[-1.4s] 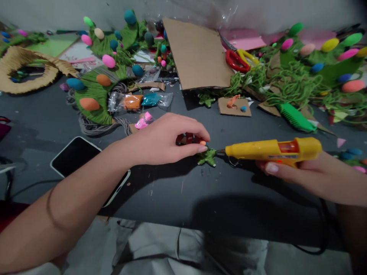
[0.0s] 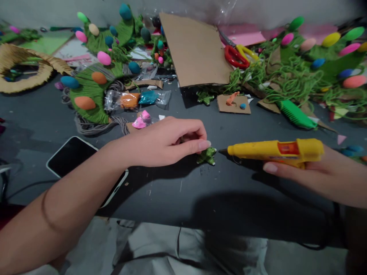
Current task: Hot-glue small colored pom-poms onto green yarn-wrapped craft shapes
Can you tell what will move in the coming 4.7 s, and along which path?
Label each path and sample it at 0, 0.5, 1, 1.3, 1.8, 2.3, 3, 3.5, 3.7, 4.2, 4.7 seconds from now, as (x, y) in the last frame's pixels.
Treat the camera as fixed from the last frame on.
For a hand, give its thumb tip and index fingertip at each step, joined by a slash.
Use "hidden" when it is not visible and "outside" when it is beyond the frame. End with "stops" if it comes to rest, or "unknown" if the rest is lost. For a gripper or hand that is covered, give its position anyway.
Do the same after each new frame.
yellow hot glue gun: (283, 152) (318, 139) (329, 139) stops
small orange ball: hidden (205, 145) (208, 146) (211, 148) stops
clear zip bag of pink clay: (143, 120) (143, 120) (143, 120) (143, 120) (143, 120) (143, 120) (143, 120) (143, 120) (143, 120) (153, 122) (202, 129)
left hand: (208, 146)/(201, 150) (206, 151)/(210, 148) (210, 152)/(222, 117) (210, 149)/(223, 113) (193, 151)/(194, 149) (191, 150)/(194, 152) (191, 150)/(194, 152) (184, 132)/(184, 135) (137, 90)/(136, 98) (151, 126)/(152, 122) (197, 137)/(204, 126)
right hand: (261, 170)/(257, 166) (278, 152)/(281, 140) (294, 183)/(284, 153) (216, 155)/(203, 146) (217, 154)/(211, 149) (221, 154)/(212, 142) (218, 152)/(214, 145) (229, 140)/(224, 141) (234, 138)/(240, 156) (231, 140)/(240, 155) (218, 139)/(224, 134)

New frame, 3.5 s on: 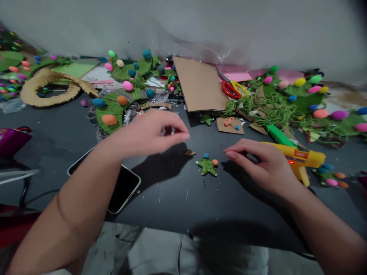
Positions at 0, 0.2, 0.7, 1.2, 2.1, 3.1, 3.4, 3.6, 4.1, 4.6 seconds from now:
clear zip bag of pink clay: (156, 136) (156, 136) (163, 137) (206, 146) (212, 153) (214, 148) (214, 148) (214, 149) (210, 157) (208, 151)
left hand: (192, 148)/(191, 150) (157, 113)/(154, 119) (161, 141)/(162, 137) (203, 152)/(208, 144) (204, 158)/(209, 146) (213, 145)/(213, 138) (213, 146)/(211, 142) (214, 145)/(213, 141) (221, 151)/(222, 150) (218, 146)/(214, 140)
right hand: (227, 156)/(223, 156) (231, 154)/(237, 169) (229, 156)/(237, 168) (219, 155)/(224, 151) (227, 150)/(224, 134) (228, 145)/(227, 149) (232, 141)/(229, 139) (231, 144)/(227, 144) (223, 152)/(218, 155) (225, 152)/(221, 153)

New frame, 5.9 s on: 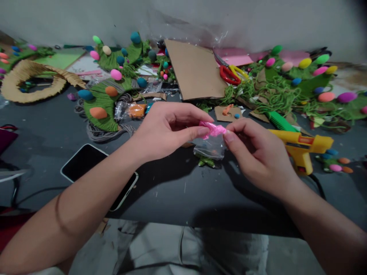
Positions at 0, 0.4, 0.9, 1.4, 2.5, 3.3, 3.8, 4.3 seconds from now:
clear zip bag of pink clay: (211, 139) (210, 135) (217, 137) (219, 131) (212, 136) (208, 145) (210, 147) (211, 144)
left hand: (214, 131)/(212, 125) (215, 135)/(217, 126) (215, 145)/(220, 122) (215, 131)/(209, 120) (214, 133)/(213, 129) (213, 139)/(208, 142) (215, 140)/(205, 144) (212, 140)/(212, 140)
right hand: (225, 136)/(225, 140) (218, 142)/(219, 136) (221, 135)/(234, 142) (224, 133)/(237, 139) (220, 141)/(218, 122) (219, 143)/(216, 131) (215, 148)/(221, 150) (222, 142)/(222, 144)

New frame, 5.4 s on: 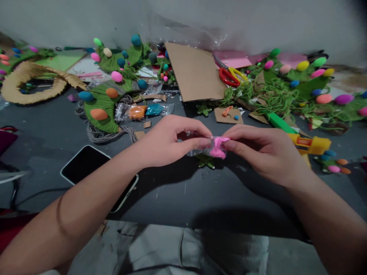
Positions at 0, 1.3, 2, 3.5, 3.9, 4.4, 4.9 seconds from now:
clear zip bag of pink clay: (210, 147) (210, 147) (209, 149) (222, 140) (219, 128) (225, 136) (212, 131)
left hand: (211, 144)/(214, 144) (214, 143)/(212, 143) (216, 146)/(213, 147) (218, 124)/(215, 126) (217, 120)/(212, 123) (195, 88)/(210, 117) (214, 130)/(209, 129)
right hand: (223, 146)/(219, 149) (224, 147)/(219, 146) (219, 140)/(218, 148) (229, 130)/(236, 147) (231, 130)/(234, 138) (238, 125)/(238, 140) (217, 141)/(216, 146)

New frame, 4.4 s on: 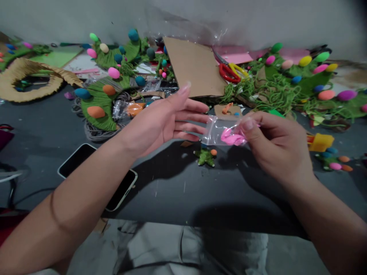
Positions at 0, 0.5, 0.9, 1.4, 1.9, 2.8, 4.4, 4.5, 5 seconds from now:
clear zip bag of pink clay: (225, 133) (212, 128) (226, 127) (223, 128) (217, 125) (216, 139) (210, 135) (209, 136) (208, 141)
left hand: (194, 83)/(209, 113) (214, 127)/(209, 127) (197, 92)/(199, 106) (205, 109)/(203, 117) (208, 126)/(203, 119) (218, 169)/(229, 121) (206, 142)/(212, 123) (208, 143)/(212, 128) (208, 147)/(213, 132)
right hand: (238, 121)/(238, 138) (217, 138)/(216, 144) (222, 143)/(231, 129) (224, 135)/(225, 138) (220, 142)/(219, 121) (223, 133)/(216, 131) (219, 142)/(215, 131) (215, 147)/(211, 138) (213, 148)/(212, 146)

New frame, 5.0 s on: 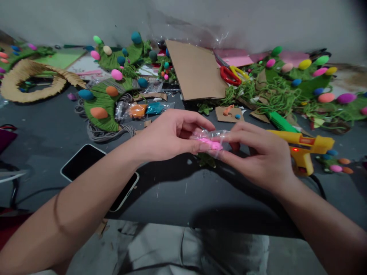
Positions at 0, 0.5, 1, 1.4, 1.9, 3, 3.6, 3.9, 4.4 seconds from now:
clear zip bag of pink clay: (210, 142) (204, 125) (203, 121) (202, 123) (202, 123) (182, 125) (170, 109) stops
small piece of pink clay: hidden (247, 132) (237, 137) (245, 130) (238, 135) (231, 138) (221, 137) (217, 137) (214, 138)
left hand: (211, 148)/(215, 133) (200, 130)/(203, 114) (199, 127)/(200, 112) (199, 130)/(202, 115) (201, 128)/(200, 113) (195, 130)/(207, 120) (221, 151)/(219, 138) (217, 138)/(211, 133) (220, 146)/(219, 121)
right hand: (215, 149)/(214, 147) (250, 119)/(248, 140) (225, 141)/(228, 135) (244, 125)/(234, 126) (241, 126)/(238, 132) (224, 142)/(222, 138) (209, 150)/(202, 141) (218, 140)/(213, 139) (215, 142)/(206, 133)

